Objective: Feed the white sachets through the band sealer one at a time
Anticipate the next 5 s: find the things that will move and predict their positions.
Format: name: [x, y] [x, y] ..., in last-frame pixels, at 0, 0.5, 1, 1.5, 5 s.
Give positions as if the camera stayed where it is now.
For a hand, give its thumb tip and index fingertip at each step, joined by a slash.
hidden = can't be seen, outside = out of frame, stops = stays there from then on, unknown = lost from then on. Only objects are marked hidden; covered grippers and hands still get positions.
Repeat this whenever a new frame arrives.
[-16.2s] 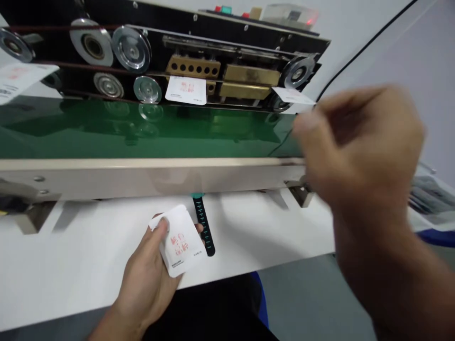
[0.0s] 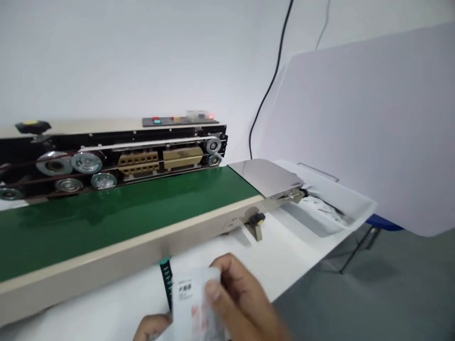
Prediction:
white sachet with red print: [197, 303] [235, 159] [209, 166] stops
white sachet with red print: hidden hidden outside [179, 312] [157, 161]
right hand: [214, 278]/[213, 286] [242, 147]/[247, 143] [222, 169]/[230, 159] [167, 312]/[184, 261] [216, 155]/[223, 152]

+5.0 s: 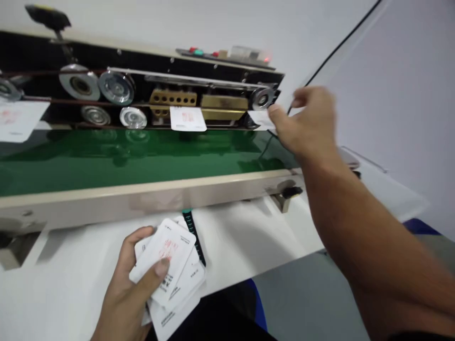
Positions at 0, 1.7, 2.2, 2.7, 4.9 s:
white sachet with red print: [164, 258] [301, 139] [261, 122] [233, 126] [233, 126]
white sachet with red print: hidden hidden [165, 254] [156, 246] [228, 131]
right hand: [263, 118]/[270, 116] [298, 135]/[303, 127] [258, 116]/[259, 121] [202, 200]/[208, 172] [212, 217]/[221, 194]

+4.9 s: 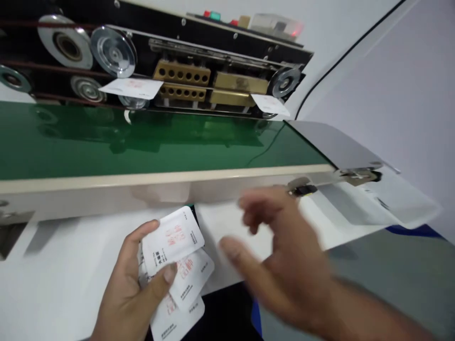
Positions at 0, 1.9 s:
white sachet with red print: [173, 239] [283, 104]
right hand: [235, 215]/[248, 187] [295, 92]/[309, 86]

